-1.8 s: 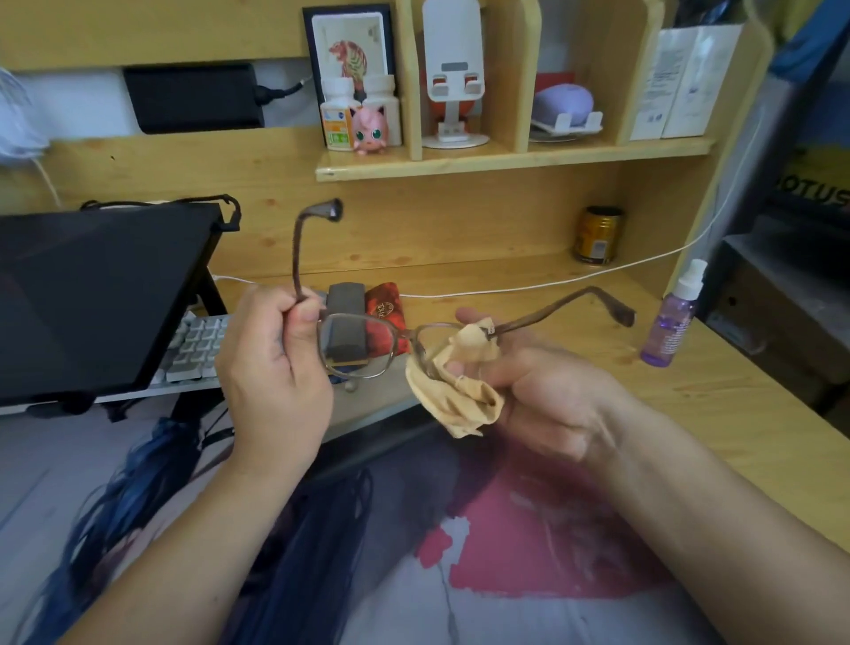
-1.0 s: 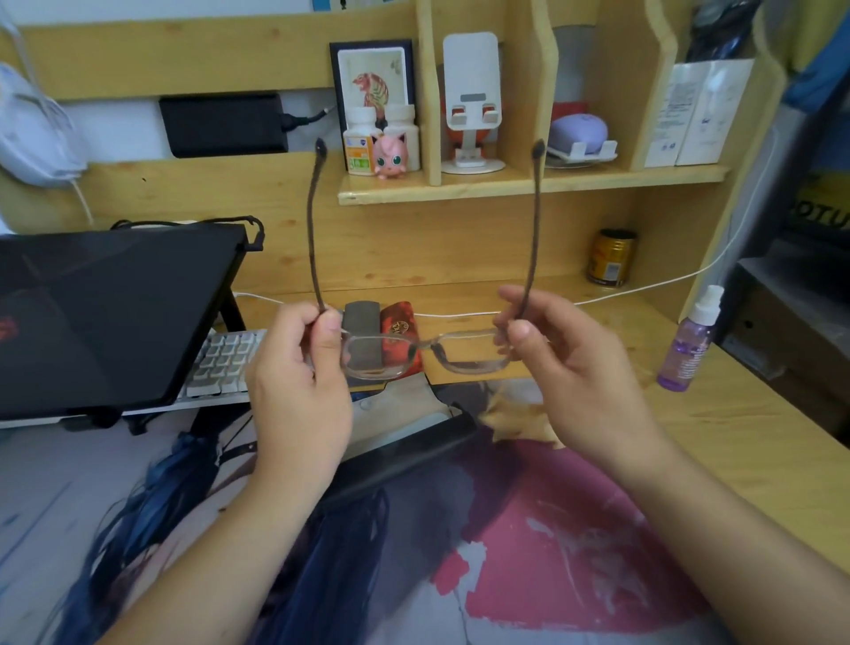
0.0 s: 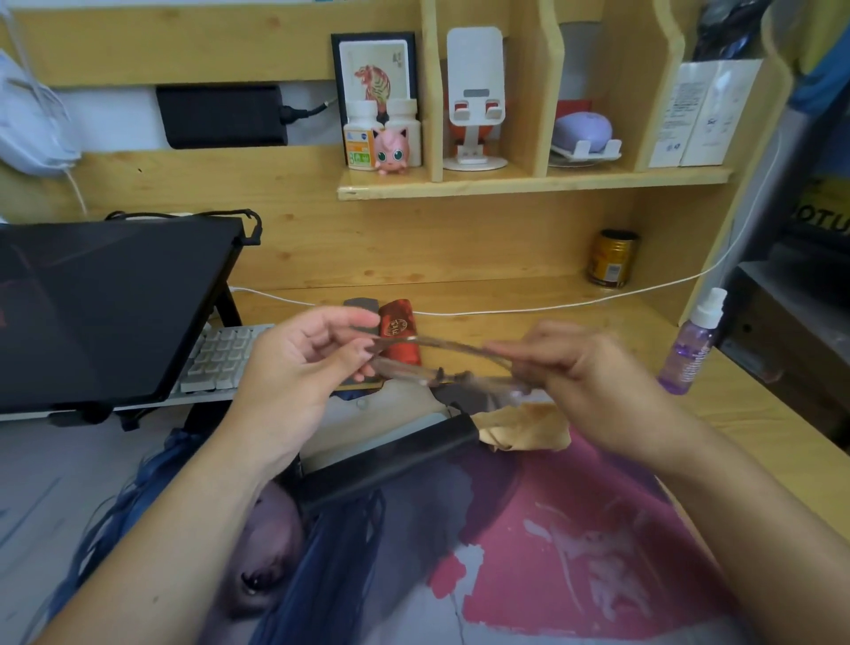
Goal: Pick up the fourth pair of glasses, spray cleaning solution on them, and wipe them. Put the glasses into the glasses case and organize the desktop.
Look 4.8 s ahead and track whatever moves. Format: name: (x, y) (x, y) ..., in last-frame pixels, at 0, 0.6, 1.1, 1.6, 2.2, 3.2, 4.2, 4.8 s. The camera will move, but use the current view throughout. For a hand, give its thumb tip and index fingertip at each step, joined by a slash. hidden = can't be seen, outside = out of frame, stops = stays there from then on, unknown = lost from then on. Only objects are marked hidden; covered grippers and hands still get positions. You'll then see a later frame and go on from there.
brown-framed glasses: (441, 371) (440, 404) (479, 346) (440, 350) (365, 454) hidden hidden hidden
black glasses case: (382, 446) (382, 446) (382, 446) (395, 447) (387, 452) (412, 465) (437, 338) (443, 327)
left hand: (368, 349)/(383, 323) (385, 355)/(401, 344) (309, 366)/(304, 375) (315, 375)/(333, 355) (321, 381)/(335, 368) (392, 508)/(396, 430) (356, 364)/(351, 337) (519, 375)/(528, 376)
right hand: (525, 357)/(485, 337) (467, 383)/(442, 370) (503, 335)/(485, 323) (470, 337)/(454, 328) (387, 437)/(408, 453) (444, 484)/(420, 411) (449, 334)/(459, 323) (666, 350)/(726, 322)

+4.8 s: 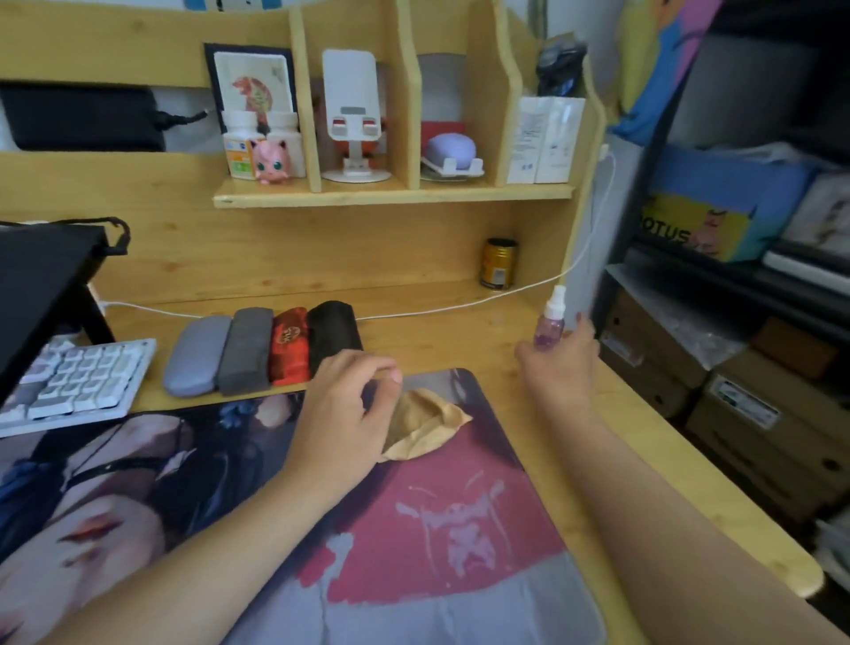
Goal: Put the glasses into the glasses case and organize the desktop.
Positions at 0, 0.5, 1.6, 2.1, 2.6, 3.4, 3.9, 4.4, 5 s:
yellow cleaning cloth: (422, 424) (422, 424) (422, 424) (422, 424) (393, 402) (363, 374) (370, 386) (379, 391) (361, 346)
purple spray bottle: (550, 323) (364, 322) (343, 328) (421, 302) (416, 268) stops
left hand: (390, 370)/(401, 370) (384, 333)/(394, 335) (379, 347)/(381, 332) (354, 376)/(371, 369) (357, 363)/(362, 372) (323, 319)/(343, 289) (325, 328)/(326, 326) (366, 339)/(361, 344) (321, 304)/(340, 306)
right hand: (526, 340)/(573, 314) (380, 389)/(354, 342) (384, 308)/(377, 292) (440, 299)/(454, 243) (414, 305)/(416, 308) (386, 348)/(397, 357) (407, 302)/(385, 321) (430, 279)/(379, 340) (408, 329)/(393, 330)

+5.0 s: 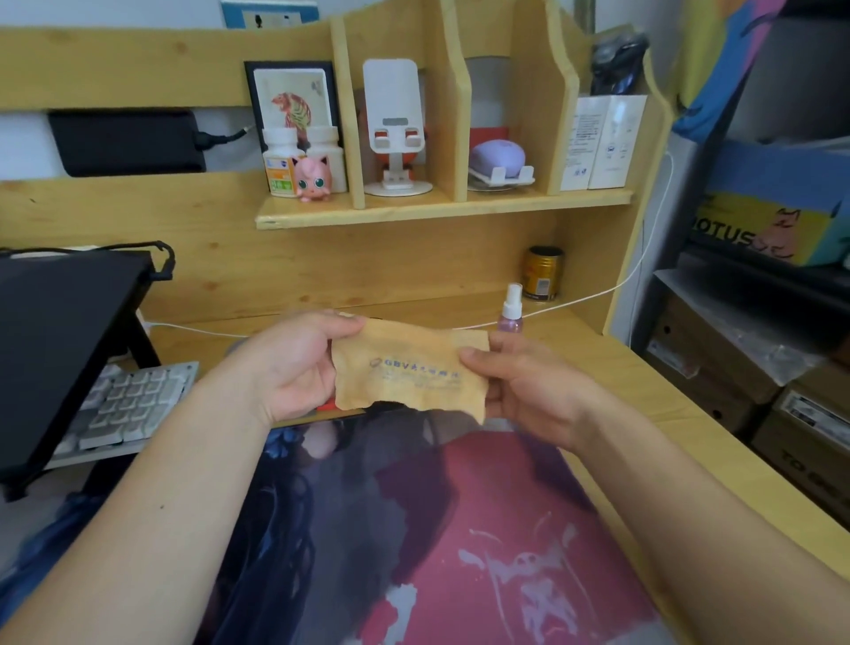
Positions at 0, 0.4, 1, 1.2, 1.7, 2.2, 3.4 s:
yellow cleaning cloth: (410, 371) (429, 364) (434, 348) (432, 350) (430, 368) (419, 379) (484, 416)
left hand: (370, 328)/(389, 329) (351, 337)/(382, 349) (348, 319)/(380, 302) (340, 319)/(383, 308) (392, 354)/(396, 339) (414, 343)/(425, 339) (470, 414)/(470, 413)
right hand: (463, 353)/(444, 353) (502, 340)/(500, 348) (515, 311)/(508, 302) (511, 322)/(494, 323) (476, 354)/(479, 351) (473, 339)/(465, 314) (497, 396)/(505, 390)

